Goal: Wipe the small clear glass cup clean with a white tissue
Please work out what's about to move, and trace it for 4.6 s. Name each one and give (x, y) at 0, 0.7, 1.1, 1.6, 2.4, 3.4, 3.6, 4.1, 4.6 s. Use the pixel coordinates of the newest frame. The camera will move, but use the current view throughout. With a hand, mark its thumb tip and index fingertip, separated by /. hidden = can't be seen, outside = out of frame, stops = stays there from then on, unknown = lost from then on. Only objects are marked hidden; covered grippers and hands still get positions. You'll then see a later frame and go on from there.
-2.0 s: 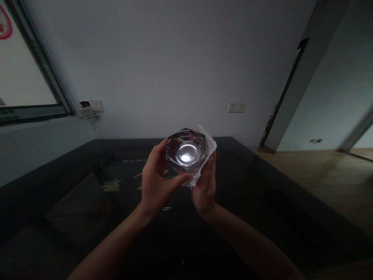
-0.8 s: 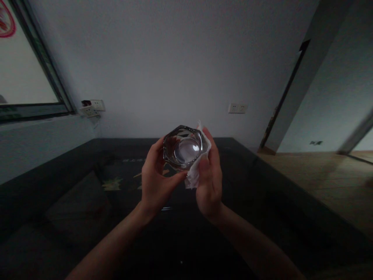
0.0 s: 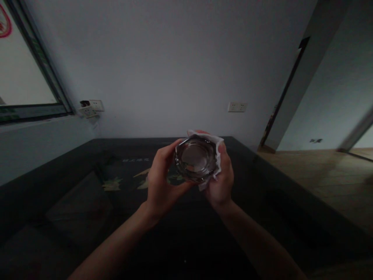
small clear glass cup: (195, 158) (195, 158) (189, 153) (187, 150) (195, 157) (186, 151) (193, 155) (187, 154) (185, 152)
white tissue: (216, 156) (216, 157) (208, 159) (205, 156) (213, 154) (202, 154) (211, 156) (202, 153) (202, 151)
left hand: (198, 178)/(180, 143) (199, 179)/(181, 144) (195, 175)/(176, 141) (194, 172)/(176, 140) (197, 177)/(182, 142) (193, 171)/(177, 140) (199, 180)/(182, 142) (196, 174)/(179, 140) (196, 172)/(180, 140)
right hand: (220, 146)/(197, 135) (220, 145)/(195, 138) (212, 153)/(200, 133) (203, 163)/(204, 133) (218, 143)/(198, 137) (197, 169)/(207, 137) (216, 150)/(198, 135) (202, 164)/(198, 136) (201, 165)/(198, 137)

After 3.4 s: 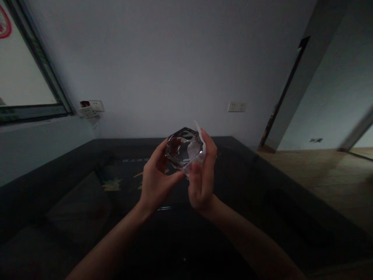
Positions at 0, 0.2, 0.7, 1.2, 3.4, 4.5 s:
small clear glass cup: (184, 149) (191, 153) (185, 152) (183, 150) (167, 155) (153, 153)
white tissue: (199, 152) (208, 153) (199, 151) (199, 149) (185, 148) (169, 157)
left hand: (191, 169)/(175, 139) (197, 178)/(180, 141) (194, 172)/(177, 138) (194, 170)/(178, 138) (139, 142)/(183, 149) (133, 143)/(172, 140)
right hand: (195, 167)/(204, 135) (213, 148)/(195, 133) (199, 162)/(195, 134) (198, 163)/(195, 135) (191, 181)/(175, 146) (175, 171)/(165, 137)

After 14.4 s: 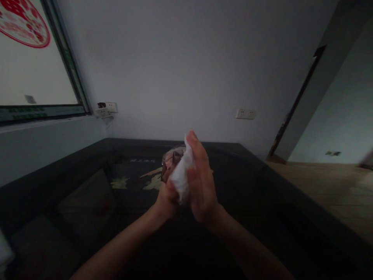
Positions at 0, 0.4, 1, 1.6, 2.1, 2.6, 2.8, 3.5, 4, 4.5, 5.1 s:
small clear glass cup: hidden (197, 192) (194, 187) (182, 161) (181, 160) (189, 169) (200, 173) (221, 184) (222, 187) stops
white tissue: (183, 171) (197, 168) (197, 168) (197, 158) (203, 156) (227, 185) (241, 200) (264, 205) (257, 209) (250, 211) (251, 212)
right hand: (187, 173)/(186, 138) (207, 154)/(183, 149) (209, 156)/(185, 150) (201, 147)/(193, 144) (203, 143)/(200, 143) (224, 171)/(223, 166) (238, 185)/(237, 178) (262, 179)/(257, 186) (257, 179)/(253, 192) (249, 182)/(245, 192) (249, 183)/(245, 193)

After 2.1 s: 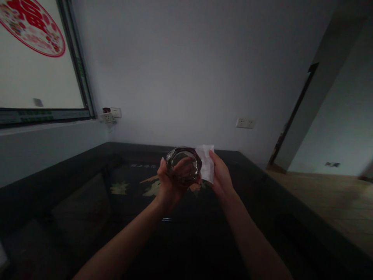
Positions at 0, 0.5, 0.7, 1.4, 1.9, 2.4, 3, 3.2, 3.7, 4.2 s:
small clear glass cup: (184, 166) (192, 175) (202, 179) (221, 192) (223, 195) (223, 196) stops
white tissue: (206, 163) (228, 192) (243, 208) (266, 214) (259, 218) (252, 220) (253, 221) (252, 221) (250, 226) (245, 225)
left hand: (163, 154)/(194, 159) (170, 163)/(208, 168) (192, 171)/(217, 174) (235, 200)/(221, 182) (236, 204)/(226, 186) (235, 205)/(226, 187) (235, 206)/(225, 188) (236, 208)/(225, 185) (234, 233)/(244, 224) (235, 242)/(243, 233)
right hand: (207, 150)/(203, 150) (226, 179)/(224, 173) (240, 193)/(238, 186) (263, 187)/(258, 194) (258, 188)/(254, 201) (250, 190)/(246, 201) (250, 191)/(246, 202) (248, 192)/(244, 202) (244, 195)/(240, 203) (248, 215)/(246, 206)

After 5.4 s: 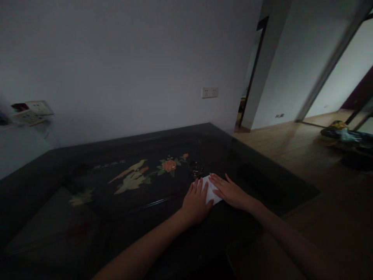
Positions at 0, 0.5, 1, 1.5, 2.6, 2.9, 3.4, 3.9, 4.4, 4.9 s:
left hand: (212, 200)/(208, 183) (210, 199)/(206, 182) (160, 201)/(159, 214) (155, 197)/(154, 212) stops
right hand: (214, 190)/(207, 178) (213, 190)/(207, 178) (156, 198)/(160, 210) (150, 198)/(155, 211) stops

